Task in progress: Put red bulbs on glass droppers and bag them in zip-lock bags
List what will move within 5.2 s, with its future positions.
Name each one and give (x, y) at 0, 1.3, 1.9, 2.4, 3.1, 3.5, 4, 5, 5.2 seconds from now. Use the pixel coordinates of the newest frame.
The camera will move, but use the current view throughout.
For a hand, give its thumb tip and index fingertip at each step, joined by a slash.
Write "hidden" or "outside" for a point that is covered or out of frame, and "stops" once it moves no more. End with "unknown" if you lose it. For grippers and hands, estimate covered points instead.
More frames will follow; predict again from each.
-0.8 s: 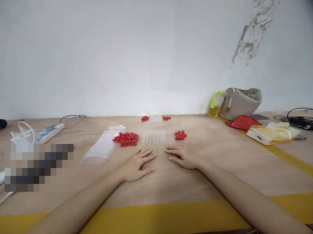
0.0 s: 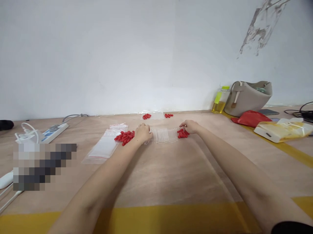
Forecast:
red rubber bulb: hidden (171, 146) (171, 146) (170, 143) (165, 145) (165, 145) (164, 146) (164, 147) (164, 148)
clear glass dropper tube: hidden hidden (152, 139) (150, 143) (152, 143) (155, 145) (156, 146) stops
left hand: (152, 133)/(149, 131) (154, 133)/(148, 133) (153, 137)/(152, 138) (147, 146)/(153, 143) (151, 144)/(154, 141) (153, 147)/(156, 145) (153, 147)/(158, 147) (151, 149)/(159, 148) (151, 150)/(160, 148)
right hand: (183, 128)/(180, 128) (176, 147)/(174, 145) (170, 147)/(170, 148) (171, 144)/(167, 143) (164, 146)/(162, 145) (164, 147)/(161, 147) (163, 148)/(161, 147) (163, 149)/(160, 148) (164, 150)/(160, 149)

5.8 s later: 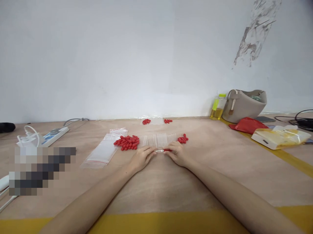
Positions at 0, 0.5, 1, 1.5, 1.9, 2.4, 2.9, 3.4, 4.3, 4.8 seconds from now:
red rubber bulb: (166, 150) (167, 152) (165, 153) (172, 139) (180, 136) (186, 133) stops
clear glass dropper tube: (158, 151) (158, 153) (157, 154) (162, 149) (195, 141) (192, 141) hidden hidden hidden (191, 142)
red rubber bulb: hidden hidden hidden hidden hidden hidden hidden (193, 136) (179, 133) (167, 148)
clear glass dropper tube: hidden hidden hidden hidden hidden hidden hidden hidden (150, 142) (157, 147)
left hand: (155, 153)/(159, 149) (154, 155)/(155, 155) (154, 154)/(156, 156) (159, 159)/(159, 149) (155, 157)/(158, 154) (155, 157)/(158, 155) (152, 151)/(152, 149) (156, 137)/(152, 137) (152, 144)/(152, 146) (152, 150)/(156, 148)
right hand: (164, 152)/(162, 150) (164, 154)/(164, 154) (163, 156)/(162, 156) (169, 141)/(171, 138) (190, 129)/(191, 130) (186, 130)/(188, 135) (187, 137)/(188, 137) (187, 135)/(187, 137) (177, 135)/(177, 132) (167, 150)/(163, 148)

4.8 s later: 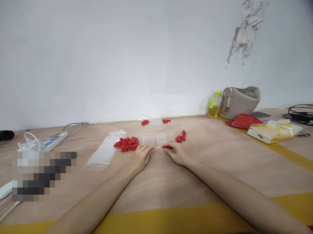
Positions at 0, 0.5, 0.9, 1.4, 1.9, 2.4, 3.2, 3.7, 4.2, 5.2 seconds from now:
red rubber bulb: (166, 148) (165, 148) (165, 150) (165, 152) (164, 152) (164, 151) (184, 130) stops
clear glass dropper tube: (156, 148) (158, 149) (159, 150) (159, 153) (159, 153) (159, 153) (190, 138) (191, 140) (190, 140) hidden
left hand: (151, 151)/(155, 149) (152, 152)/(157, 149) (150, 153)/(158, 149) (151, 155)/(158, 152) (153, 155)/(159, 152) (153, 156)/(161, 151) (155, 155)/(158, 152) (155, 155)/(157, 152) (155, 155)/(158, 153) (157, 137)/(154, 138)
right hand: (166, 149)/(162, 147) (164, 151)/(162, 150) (165, 151)/(162, 151) (165, 154)/(163, 154) (163, 155)/(163, 156) (163, 154)/(161, 154) (186, 132)/(184, 132) (188, 132)/(187, 130) (186, 130)/(186, 128) (187, 125)/(188, 125)

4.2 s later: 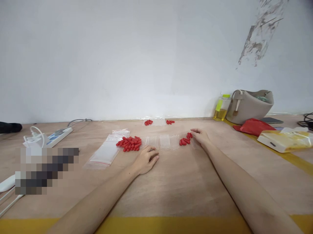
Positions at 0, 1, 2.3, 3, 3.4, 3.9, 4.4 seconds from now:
red rubber bulb: hidden (194, 130) (169, 152) (170, 155) (170, 156) (169, 158) (171, 149)
left hand: (158, 157)/(161, 154) (161, 138)/(157, 138) (154, 154)/(161, 152) (153, 156)/(163, 153) (156, 158)/(164, 155) (157, 159)/(165, 156) (159, 158)/(163, 148)
right hand: (191, 132)/(190, 130) (193, 128)/(193, 127) (169, 154)/(165, 153) (169, 156)/(167, 157) (169, 157)/(166, 158) (167, 160)/(165, 160) (168, 151)/(169, 145)

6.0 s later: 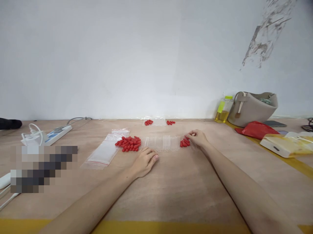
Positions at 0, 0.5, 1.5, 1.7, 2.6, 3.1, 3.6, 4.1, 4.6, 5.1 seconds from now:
red rubber bulb: hidden hidden hidden (194, 132) (175, 152) (176, 150) (172, 153) (171, 156) (172, 156) (172, 158)
clear glass dropper tube: hidden hidden hidden hidden hidden (162, 143) (163, 154) (163, 156) (164, 156) (165, 158)
left hand: (157, 156)/(159, 158) (158, 156)/(159, 159) (158, 157)/(160, 155) (157, 156)/(157, 154) (164, 140)/(161, 139) (161, 140)/(160, 141) (155, 155)/(161, 154) (156, 157)/(162, 156) (156, 158)/(164, 156) (154, 159)/(164, 156)

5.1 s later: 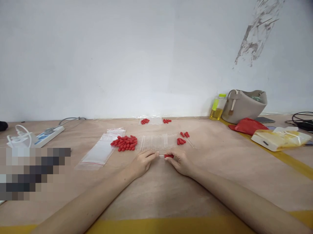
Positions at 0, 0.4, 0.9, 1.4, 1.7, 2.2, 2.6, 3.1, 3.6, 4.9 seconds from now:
red rubber bulb: (168, 156) (168, 157) (168, 154) (191, 124) (185, 130) (186, 135) (188, 135) hidden hidden hidden
clear glass dropper tube: (161, 156) (161, 157) (161, 154) (192, 134) (189, 139) (189, 143) (188, 143) hidden hidden hidden
red rubber bulb: hidden hidden hidden hidden hidden hidden hidden hidden (177, 140) (190, 127)
left hand: (151, 158)/(161, 154) (153, 159)/(162, 156) (158, 159)/(163, 155) (157, 155)/(158, 147) (157, 155)/(159, 148) (158, 156)/(160, 150) (157, 156)/(160, 151) (158, 155)/(157, 156) (164, 141)/(160, 142) (164, 141)/(160, 143)
right hand: (166, 158)/(164, 157) (166, 159)/(163, 158) (166, 157)/(162, 155) (187, 126)/(187, 125) (182, 133)/(183, 129) (181, 138)/(189, 141) (183, 136)/(189, 139) (181, 136)/(184, 139) (178, 139)/(182, 142) (190, 127)/(189, 131)

